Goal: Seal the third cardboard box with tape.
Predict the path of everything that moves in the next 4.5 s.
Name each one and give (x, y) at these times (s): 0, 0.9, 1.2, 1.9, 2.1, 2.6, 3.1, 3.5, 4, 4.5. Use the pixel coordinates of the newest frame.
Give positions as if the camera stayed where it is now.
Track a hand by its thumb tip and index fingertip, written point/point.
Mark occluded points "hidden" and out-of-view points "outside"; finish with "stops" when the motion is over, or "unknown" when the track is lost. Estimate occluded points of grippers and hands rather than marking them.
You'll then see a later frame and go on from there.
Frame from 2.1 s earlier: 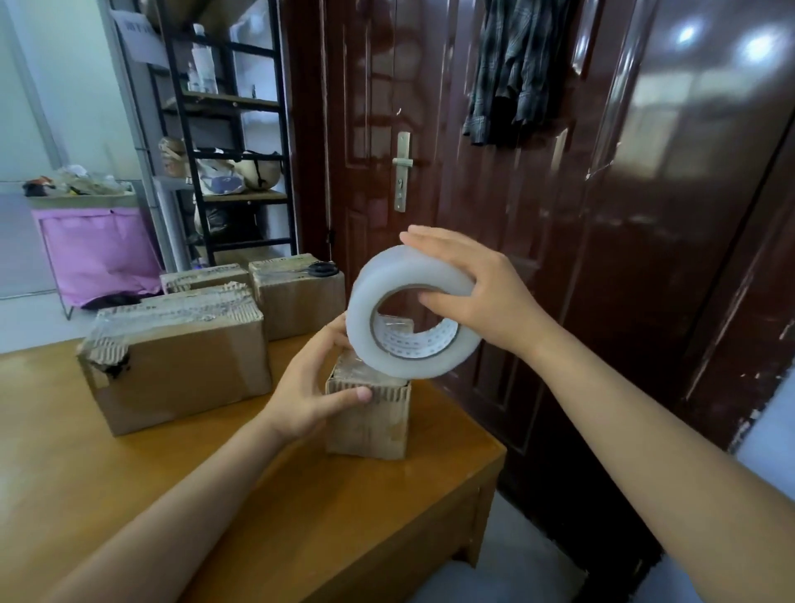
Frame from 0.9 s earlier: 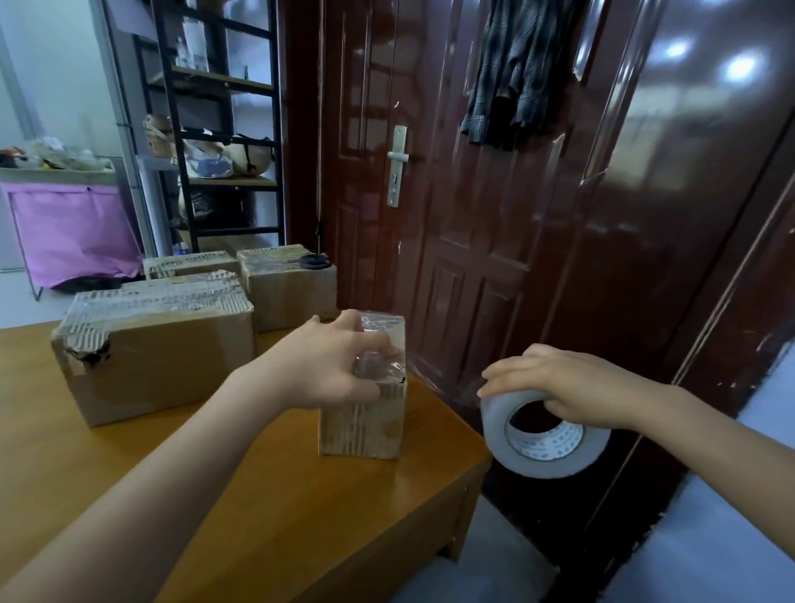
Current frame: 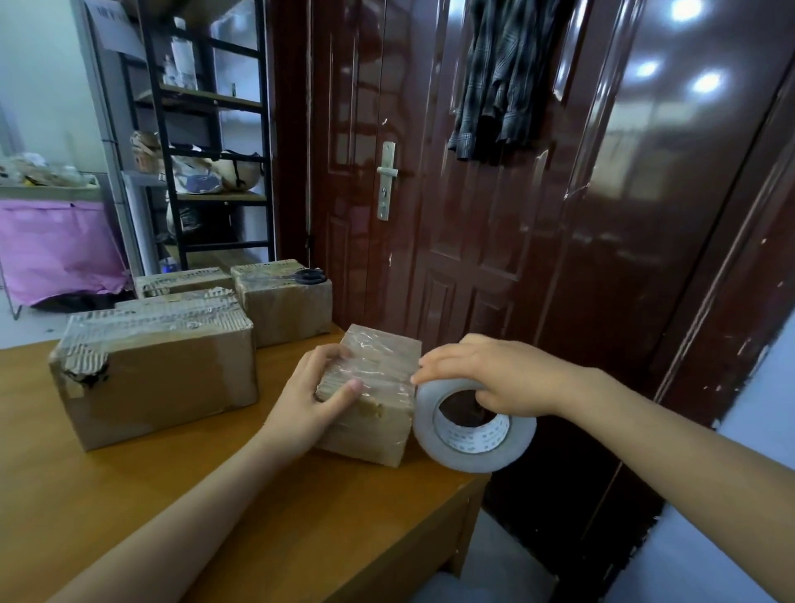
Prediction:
roll of clear tape: (473, 420) (457, 416) (457, 417) (380, 315) (350, 309) (339, 306) (461, 397) (504, 457) (493, 433) (448, 375)
small tape-wrapped cardboard box: (371, 395) (379, 401) (392, 390) (358, 396) (344, 400) (332, 395) (348, 378) (349, 377) (358, 373) (361, 381)
left hand: (362, 378)/(357, 349) (372, 365)/(385, 367) (425, 430)/(383, 383) (355, 344)/(333, 320) (330, 351)/(331, 320) (333, 355)/(344, 334) (323, 352)/(347, 330) (325, 353)/(354, 333) (377, 345)/(354, 333) (333, 349)/(363, 343)
right hand: (482, 378)/(406, 378) (477, 415)/(484, 361) (480, 418)/(489, 366) (377, 282)/(361, 245) (366, 292)/(354, 242) (352, 322)/(356, 256) (474, 386)/(402, 334) (504, 434)/(427, 416) (496, 409)/(419, 380) (439, 340)/(393, 306)

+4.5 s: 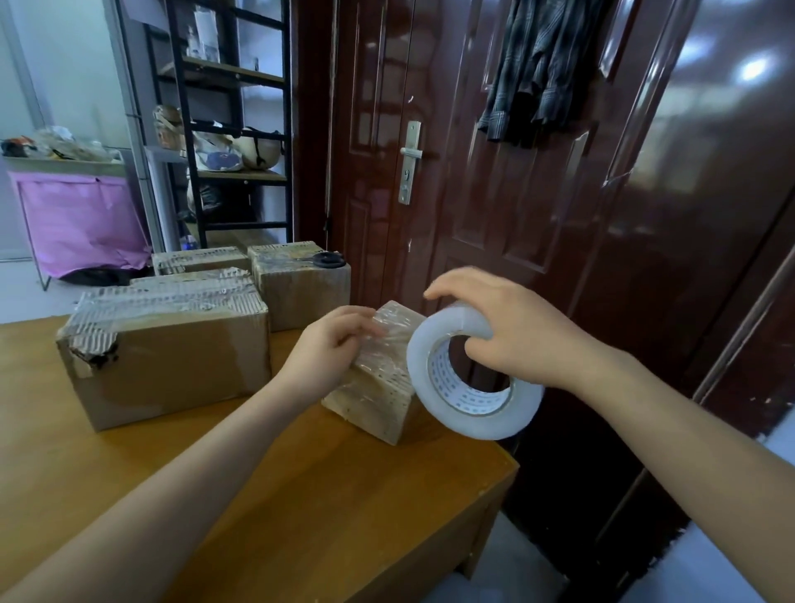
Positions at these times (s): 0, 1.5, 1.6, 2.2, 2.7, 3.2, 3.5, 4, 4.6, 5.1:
roll of clear tape: (473, 372) (445, 406) (452, 413) (445, 418) stops
small tape-wrapped cardboard box: (380, 373) (378, 330) (377, 330) (363, 320) (348, 320) (349, 316) (353, 316) stops
black-handled scissors: (324, 259) (324, 259) (324, 259) (324, 259) (317, 261) (322, 260) (326, 219) (398, 248) (450, 310) (448, 313)
left hand: (351, 338)/(383, 334) (368, 351)/(369, 334) (367, 350)/(370, 332) (374, 339)/(369, 326) (368, 343)/(363, 326) (367, 343)/(362, 324) (375, 345)/(362, 326) (382, 342)/(363, 325) stops
right hand: (468, 335)/(420, 295) (437, 386)/(396, 330) (431, 386)/(391, 339) (345, 238)/(343, 246) (331, 253)/(322, 254) (329, 258)/(332, 256) (339, 224)/(344, 226) (394, 280)/(410, 268) (455, 335)/(465, 309) (461, 330)/(465, 307)

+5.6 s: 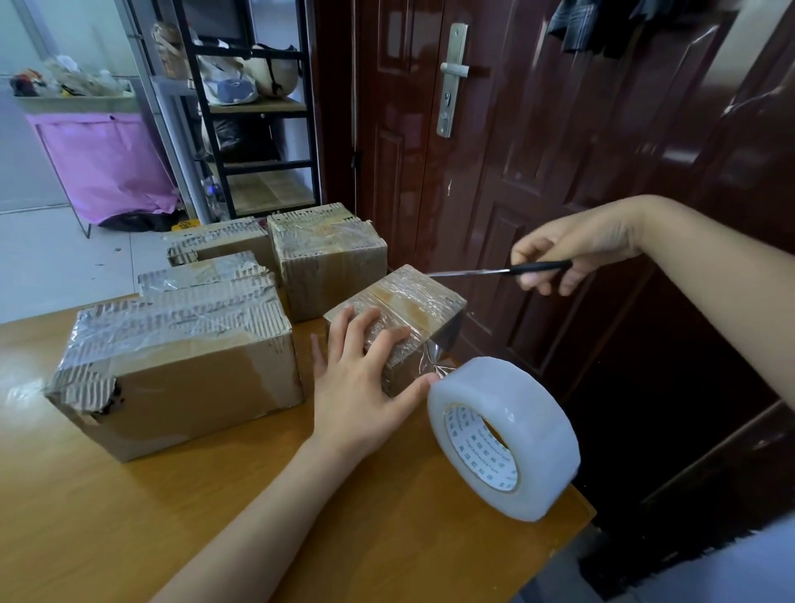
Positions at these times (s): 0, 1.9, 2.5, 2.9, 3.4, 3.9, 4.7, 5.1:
roll of clear tape: (503, 436) (481, 419) (484, 422) (493, 426) (433, 429) (469, 461) (460, 474) (460, 474)
small tape-wrapped cardboard box: (400, 321) (407, 325) (410, 330) (409, 333) (406, 348) (398, 361) (394, 333) (391, 321)
black-handled scissors: (515, 269) (343, 236) stops
left hand: (434, 366)/(405, 331) (429, 341)/(402, 333) (421, 349)/(399, 331) (411, 371)/(386, 321) (391, 363)/(352, 319) (354, 399)/(333, 351) (346, 378)/(337, 358) (377, 374)/(341, 328)
right hand: (526, 297)/(526, 287) (449, 360)/(463, 368) (452, 364)/(466, 358) (483, 367)/(494, 381) (456, 408)/(443, 412) (368, 527)/(357, 521) (457, 305)/(463, 279) (425, 309)/(430, 301)

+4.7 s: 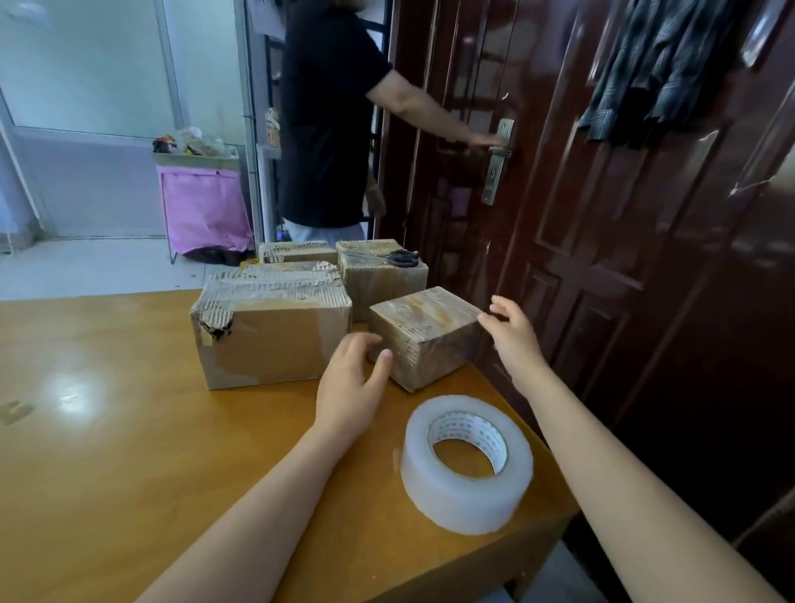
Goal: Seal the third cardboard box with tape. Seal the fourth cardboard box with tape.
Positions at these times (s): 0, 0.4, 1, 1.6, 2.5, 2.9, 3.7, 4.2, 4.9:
small tape-wrapped cardboard box: (426, 336) (425, 322) (416, 320) (392, 303) stops
large cardboard box with torn corner: (272, 327) (272, 327) (272, 327) (272, 327) (272, 327) (267, 319) hidden hidden (264, 311)
small cardboard box with loose torn strip: (298, 254) (298, 254) (298, 254) (298, 254) (298, 254) (298, 254) (298, 254) (291, 252) (292, 159)
left hand: (387, 348)/(381, 336) (411, 345)/(386, 316) (394, 350)/(383, 335) (387, 347)/(385, 330) (214, 213)/(218, 212) (233, 270)/(246, 261) unknown
right hand: (480, 312)/(488, 296) (454, 315)/(459, 311) (452, 338)/(468, 335) (426, 355)/(420, 328) (449, 347)/(441, 345) (446, 348)/(436, 346) (333, 234)/(330, 228) (316, 265)/(298, 228) (315, 194)/(322, 125)

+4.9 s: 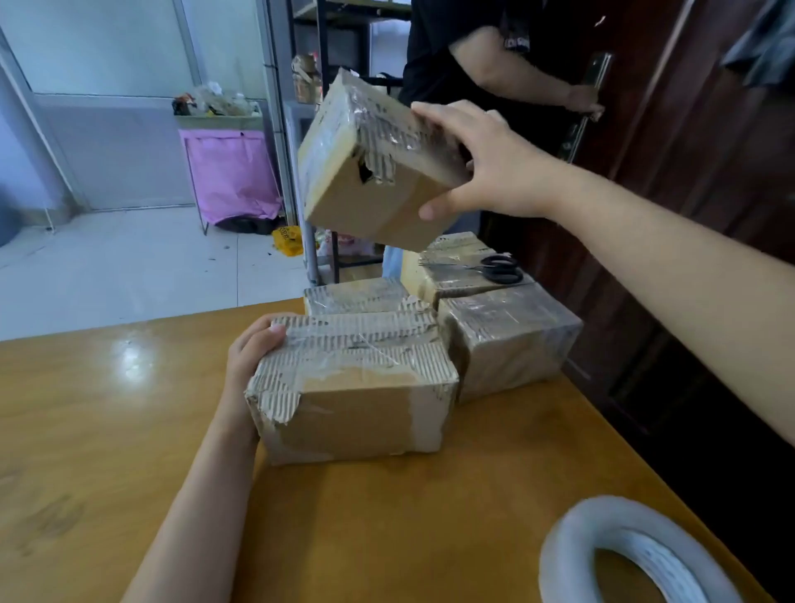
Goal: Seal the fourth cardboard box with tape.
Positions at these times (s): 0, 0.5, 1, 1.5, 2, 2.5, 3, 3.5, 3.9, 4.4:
large cardboard box with torn corner: (353, 383) (365, 417) (386, 440) (368, 416) (348, 356) (359, 314) (358, 325) (377, 340) stops
small cardboard box with loose torn strip: (383, 164) (608, 375) (562, 430) (558, 427) (559, 428) (547, 422) (550, 424) stops
small flat-topped cardboard box: (355, 297) (355, 297) (355, 297) (355, 297) (359, 278) (357, 250) stops
left hand: (288, 330)/(303, 326) (298, 346)/(318, 340) (285, 294)/(309, 258) (465, 441)/(476, 323) (428, 370)/(434, 280) (423, 327)/(425, 250) (423, 338)/(426, 256) (551, 391)/(526, 353) (551, 459)/(542, 406) (451, 307)/(420, 267)
right hand: (412, 213)/(415, 102) (664, 432)/(612, 284) (604, 457)/(571, 350) (567, 454)/(545, 373) (570, 453)/(547, 376) (560, 474)/(539, 390) (565, 458)/(540, 379) (563, 456)/(564, 365) (570, 451)/(562, 368) (568, 295)/(530, 284)

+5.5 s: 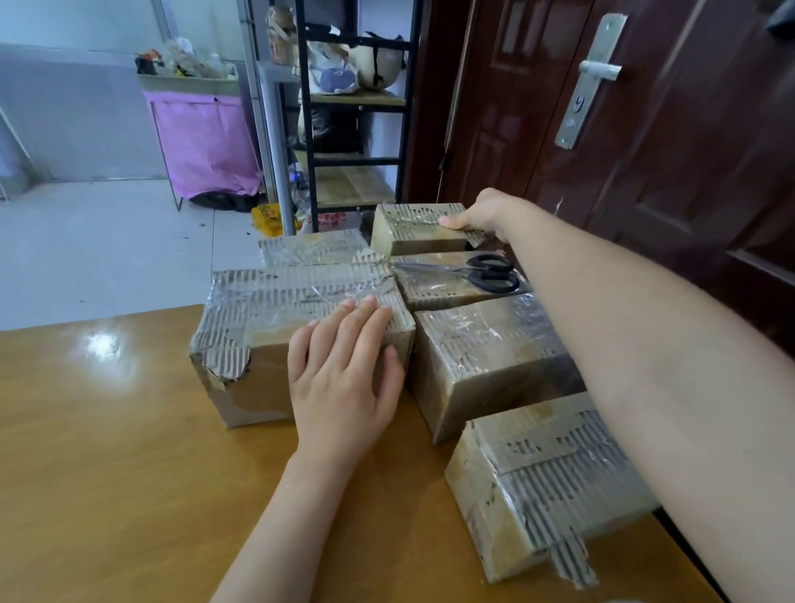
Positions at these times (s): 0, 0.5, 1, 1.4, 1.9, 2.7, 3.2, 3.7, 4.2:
small cardboard box with loose torn strip: (553, 485) (553, 485) (553, 485) (553, 485) (545, 480) (553, 480) (560, 487) (553, 468) (550, 469)
small cardboard box with corner hole: (422, 229) (491, 126) (437, 438) (343, 528) (320, 473) (306, 491) stops
left hand: (384, 337)/(377, 305) (386, 310)/(370, 275) (354, 552)/(341, 326) (253, 570)/(286, 451) (299, 514)/(349, 436) (528, 515)/(537, 472) (550, 548)/(536, 474) (515, 532)/(479, 463) (536, 543)/(469, 426)
right hand: (431, 222)/(471, 211) (523, 69)/(548, 107) (447, 326)/(491, 319) (381, 458)/(433, 465) (587, 439)/(558, 418) (659, 489)/(652, 442) (658, 494)/(650, 437) (679, 489)/(649, 453) outside

